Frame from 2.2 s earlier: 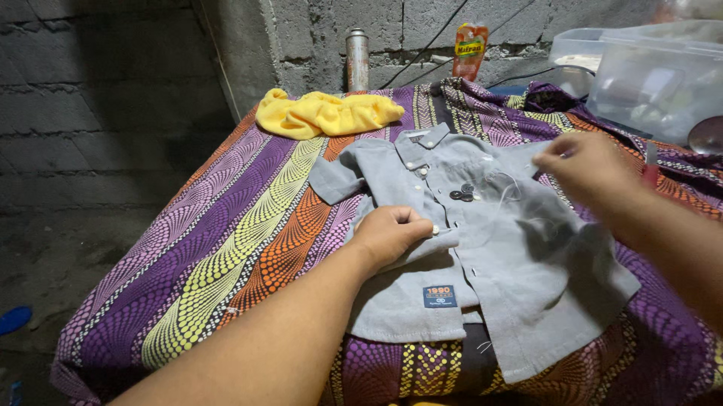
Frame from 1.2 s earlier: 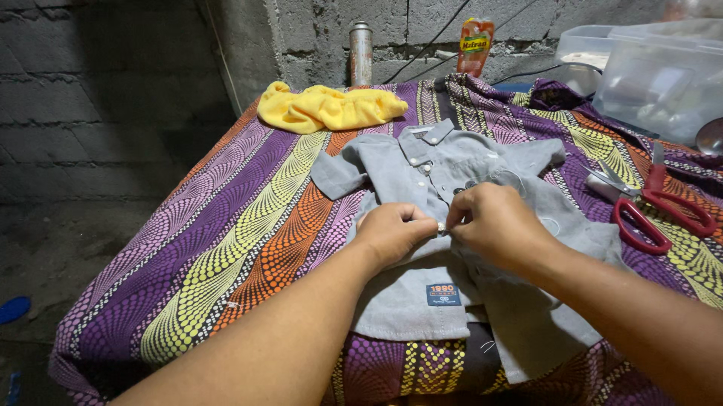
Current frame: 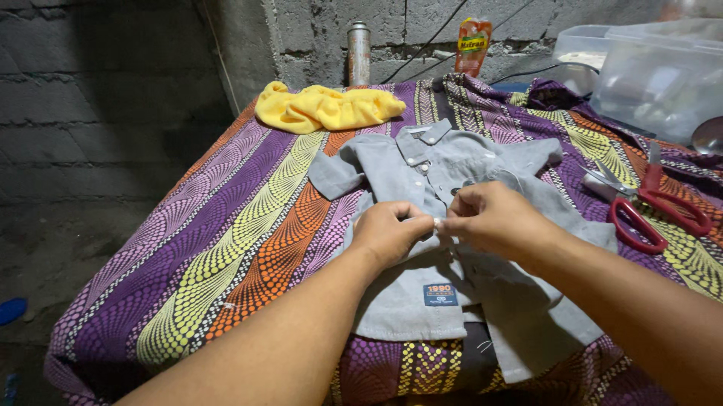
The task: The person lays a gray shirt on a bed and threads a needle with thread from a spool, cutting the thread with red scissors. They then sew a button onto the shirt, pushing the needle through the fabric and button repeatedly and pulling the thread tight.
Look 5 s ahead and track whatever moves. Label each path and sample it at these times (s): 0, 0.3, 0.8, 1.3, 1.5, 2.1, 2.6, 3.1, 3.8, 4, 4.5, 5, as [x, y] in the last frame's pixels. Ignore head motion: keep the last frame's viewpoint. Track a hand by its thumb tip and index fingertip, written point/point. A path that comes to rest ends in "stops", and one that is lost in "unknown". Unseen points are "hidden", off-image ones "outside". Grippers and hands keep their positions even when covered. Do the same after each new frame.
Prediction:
gray shirt: [474, 257] [474, 252] [474, 257] [476, 239] [475, 240] [475, 240] [476, 240] [475, 240] [475, 249] [475, 250] [477, 254] [477, 256]
needle with white thread: [442, 223] [439, 223] [452, 214] [597, 162] [618, 159] [488, 209] [559, 168] [490, 175] [452, 218] [454, 218] [449, 215] [448, 216]
left hand: [433, 224]/[422, 232] [433, 226]/[425, 231] [434, 218]/[432, 220] [433, 220]/[433, 223] [433, 221]/[431, 224] stops
right hand: [442, 226]/[454, 233] [443, 223]/[457, 220] [444, 204]/[450, 211] [621, 146]/[612, 151] [627, 154]/[620, 156] [491, 207]/[494, 210] [559, 178]/[559, 176] [498, 177]/[499, 178] [457, 223]/[450, 219] [456, 222]/[450, 219] [450, 220]/[444, 217] [452, 225]/[444, 217]

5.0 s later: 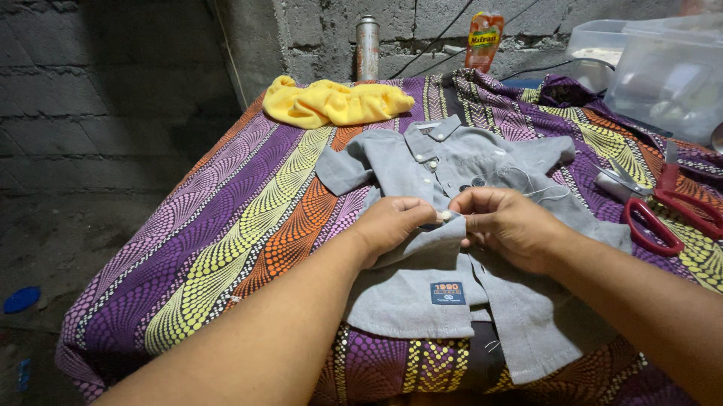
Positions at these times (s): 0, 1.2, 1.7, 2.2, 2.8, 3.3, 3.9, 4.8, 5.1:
gray shirt: [483, 255] [482, 260] [480, 260] [479, 260] [478, 261] [476, 250] [478, 239] stops
needle with white thread: [455, 213] [454, 215] [453, 215] [451, 216] [449, 212] [439, 210] [665, 88] [528, 160] [560, 146]
right hand: [459, 222]/[451, 214] [457, 223]/[450, 220] [459, 221]/[450, 217] [458, 221]/[449, 217] [456, 223]/[454, 215] [452, 212]/[451, 206] [643, 80]/[638, 77] [530, 162]/[535, 168] [567, 149]/[573, 148]

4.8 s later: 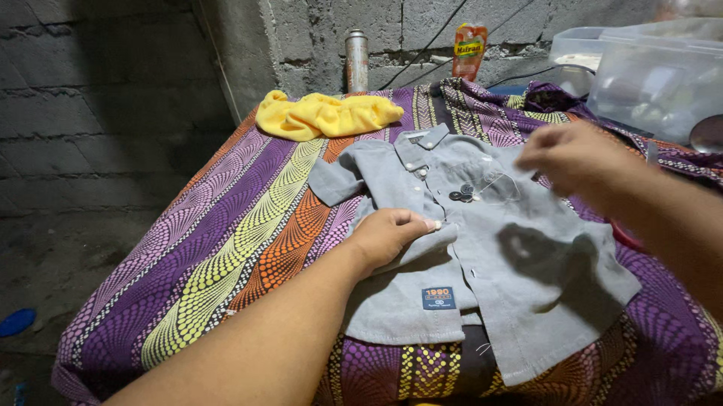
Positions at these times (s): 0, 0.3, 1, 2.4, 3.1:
gray shirt: [473, 244] [474, 243] [473, 243] [475, 270] [474, 272]
needle with white thread: [517, 165] [547, 149] [532, 173] [440, 228] [440, 222]
right hand: [519, 167]/[525, 172] [554, 152]/[560, 151] [536, 183]/[537, 185] [445, 233]/[441, 232] [445, 227]/[439, 217]

